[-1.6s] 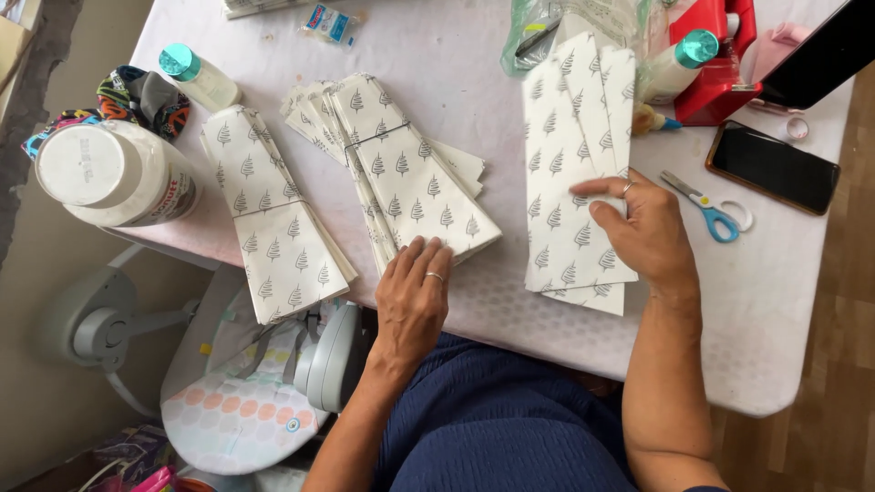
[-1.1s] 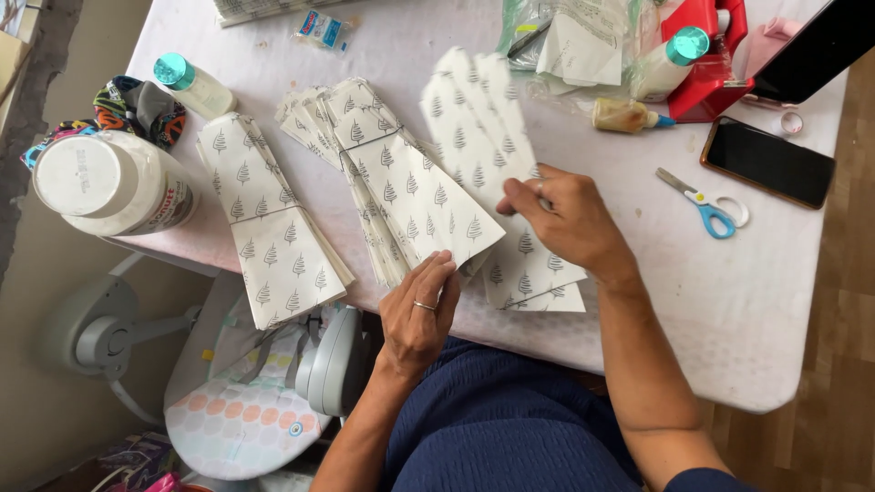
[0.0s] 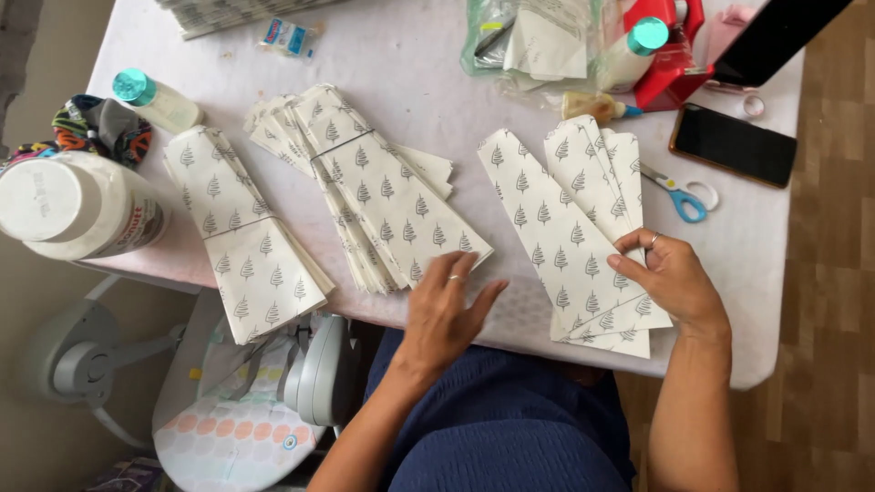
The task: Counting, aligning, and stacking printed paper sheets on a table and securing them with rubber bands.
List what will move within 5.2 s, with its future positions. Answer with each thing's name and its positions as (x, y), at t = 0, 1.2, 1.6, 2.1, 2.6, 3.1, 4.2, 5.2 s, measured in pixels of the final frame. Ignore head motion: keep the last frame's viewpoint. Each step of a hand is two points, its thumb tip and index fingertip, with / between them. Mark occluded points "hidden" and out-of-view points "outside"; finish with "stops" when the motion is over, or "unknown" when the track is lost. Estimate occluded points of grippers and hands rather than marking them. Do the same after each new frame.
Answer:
banded bundle of fern-print sheets: (386, 191) (378, 193) (380, 203) stops
small stack of fern-print sheets: (581, 239) (620, 237) stops
left hand: (503, 281)/(476, 254) (388, 261)/(381, 240) (390, 264)/(388, 252) (392, 269)/(365, 252) (383, 264)/(361, 248) (382, 272)/(372, 251) (381, 269)/(356, 243) (330, 277)/(347, 270)
right hand: (611, 258)/(616, 259) (460, 241)/(472, 214) (469, 214)/(469, 206) (460, 233)/(460, 209) (457, 238)/(462, 227) (458, 233)/(459, 227) (458, 232)/(450, 231) (460, 230)/(467, 222)

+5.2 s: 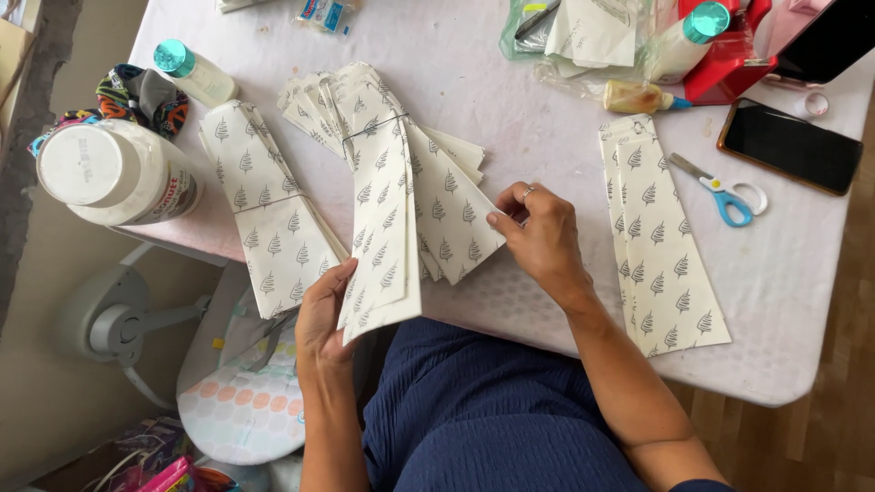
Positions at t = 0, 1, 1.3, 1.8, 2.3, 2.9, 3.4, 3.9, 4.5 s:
banded bundle of fern-print sheets: (410, 191) (411, 190) (416, 191) (412, 192) (413, 188) (411, 174) stops
small stack of fern-print sheets: hidden hidden hidden hidden hidden (449, 265) (561, 222) (637, 194) (640, 238)
left hand: (358, 258)/(374, 251) (357, 263)/(366, 259) (356, 263)/(365, 259) (363, 264)/(368, 263) (364, 263)/(375, 262) (429, 293)/(431, 292) (534, 310)/(518, 274) (572, 301)/(549, 243) (467, 267)/(462, 253)
right hand: (491, 218)/(498, 210) (480, 235)/(491, 213) (497, 226)/(496, 220) (473, 231)/(492, 208) (495, 219)/(498, 207) (517, 286)/(513, 285) (586, 296)/(609, 254) (622, 270)/(642, 250) (507, 235)/(513, 220)

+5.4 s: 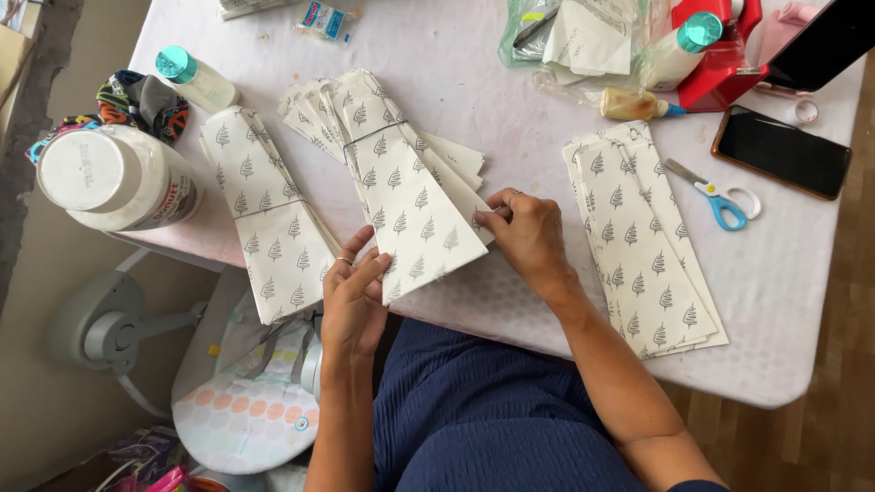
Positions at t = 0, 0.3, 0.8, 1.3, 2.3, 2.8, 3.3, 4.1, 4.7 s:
banded bundle of fern-print sheets: (403, 184) (410, 185) (402, 179) (405, 183) (400, 182) (410, 188) (403, 184) (408, 185) (378, 168)
left hand: (381, 257)/(367, 232) (402, 254)/(392, 237) (373, 244)/(373, 231) (399, 248)/(375, 226) (382, 241)/(369, 225) (408, 242)/(399, 227) (394, 240)/(387, 228) (401, 250)/(400, 231) (481, 278)/(456, 253)
right hand: (478, 218)/(490, 209) (474, 209)/(478, 206) (484, 225)/(491, 205) (481, 202)/(481, 202) (481, 226)/(490, 208) (486, 195)/(488, 192) (485, 228)/(491, 210) (492, 213)/(481, 205) (556, 300)/(553, 266)

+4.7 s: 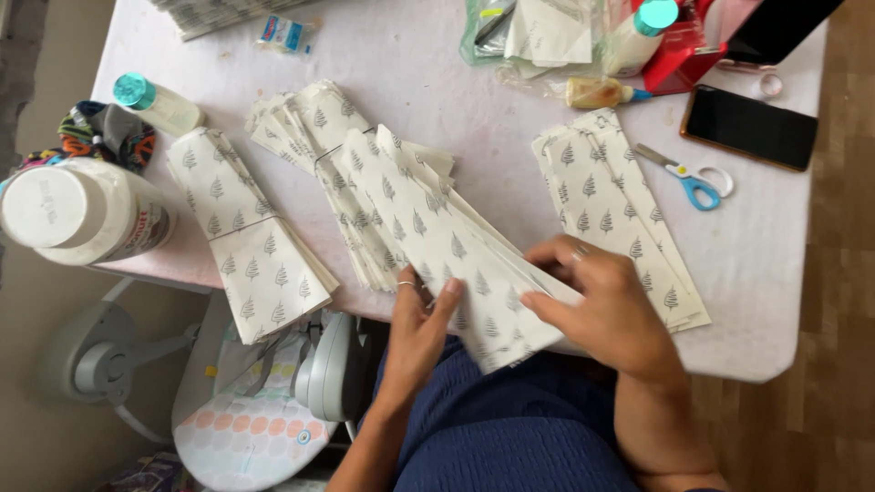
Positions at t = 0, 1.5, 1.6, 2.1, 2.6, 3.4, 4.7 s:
banded bundle of fern-print sheets: (342, 178) (370, 184) stops
small stack of fern-print sheets: (454, 253) (567, 226) stops
left hand: (454, 280)/(430, 255) (383, 254)/(368, 225) (377, 252)/(363, 224) (388, 234)/(361, 224) (359, 233)/(352, 221) (356, 231)/(360, 231) (344, 234)/(350, 235)
right hand: (528, 296)/(522, 262) (446, 231)/(465, 197) (433, 239)/(452, 197) (427, 215)/(443, 203) (438, 232)/(449, 209) (470, 162)/(441, 196) (442, 233)/(452, 217)

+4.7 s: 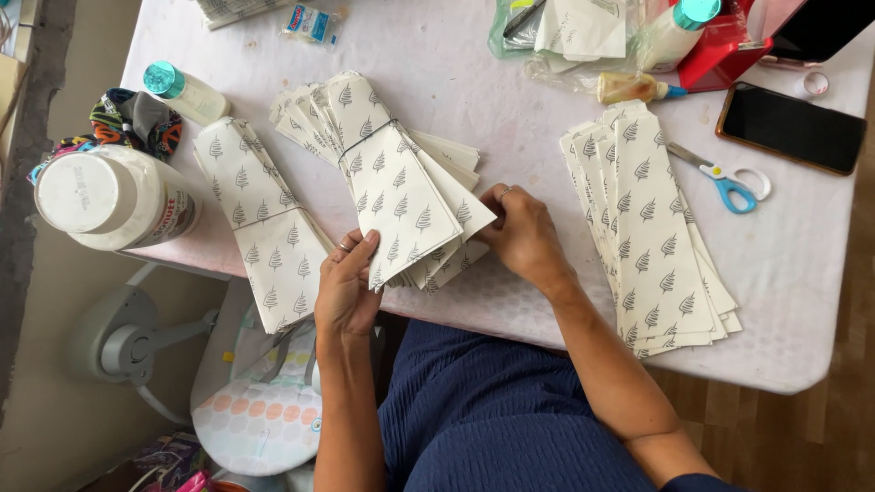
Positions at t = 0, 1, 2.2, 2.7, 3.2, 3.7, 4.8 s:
single fern-print sheet: hidden (470, 191) (578, 132) (498, 111) stops
right hand: (468, 230)/(479, 214) (471, 199)/(472, 188) (646, 160)/(663, 135) (482, 227)/(482, 209) (483, 206)/(485, 202) (483, 204)/(485, 200) (479, 211)/(480, 206)

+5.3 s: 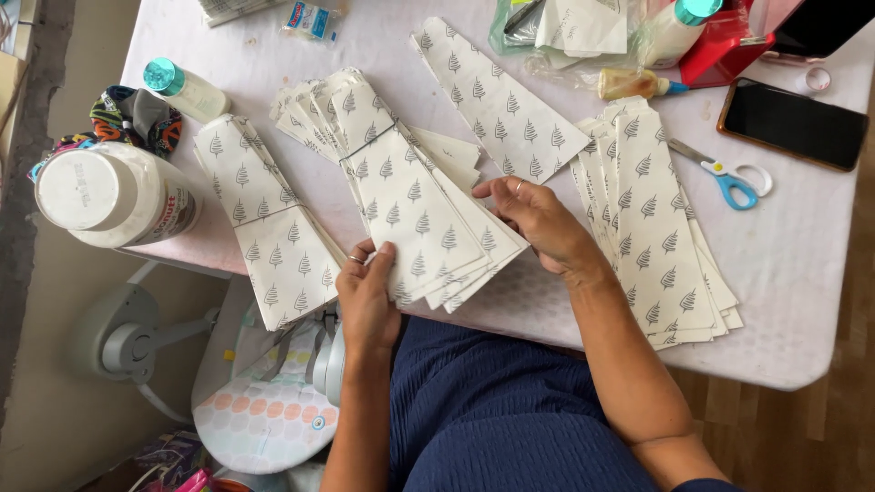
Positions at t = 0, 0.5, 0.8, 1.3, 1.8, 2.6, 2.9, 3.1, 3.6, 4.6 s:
banded bundle of fern-print sheets: (369, 148) (369, 148) (369, 148) (369, 148) (365, 188) (385, 174) (392, 179) (395, 179) (396, 185) (405, 183)
small stack of fern-print sheets: (427, 219) (515, 255) (662, 212) (644, 220) stops
left hand: (383, 244)/(385, 240) (499, 289)/(451, 252) (637, 268)/(616, 210) (459, 240)/(448, 209) (384, 242)/(369, 223) (383, 231)/(385, 218) (385, 229)/(388, 229) (378, 229)/(383, 232) (370, 231)/(375, 228) (366, 232)/(371, 227)
right hand: (492, 182)/(474, 192) (577, 300)/(568, 251) (726, 314)/(743, 259) (608, 252)/(612, 219) (476, 217)/(479, 209) (460, 243)/(463, 211) (465, 205)/(463, 185) (476, 177)/(457, 189) (483, 199)/(486, 191) (488, 198)/(492, 195)

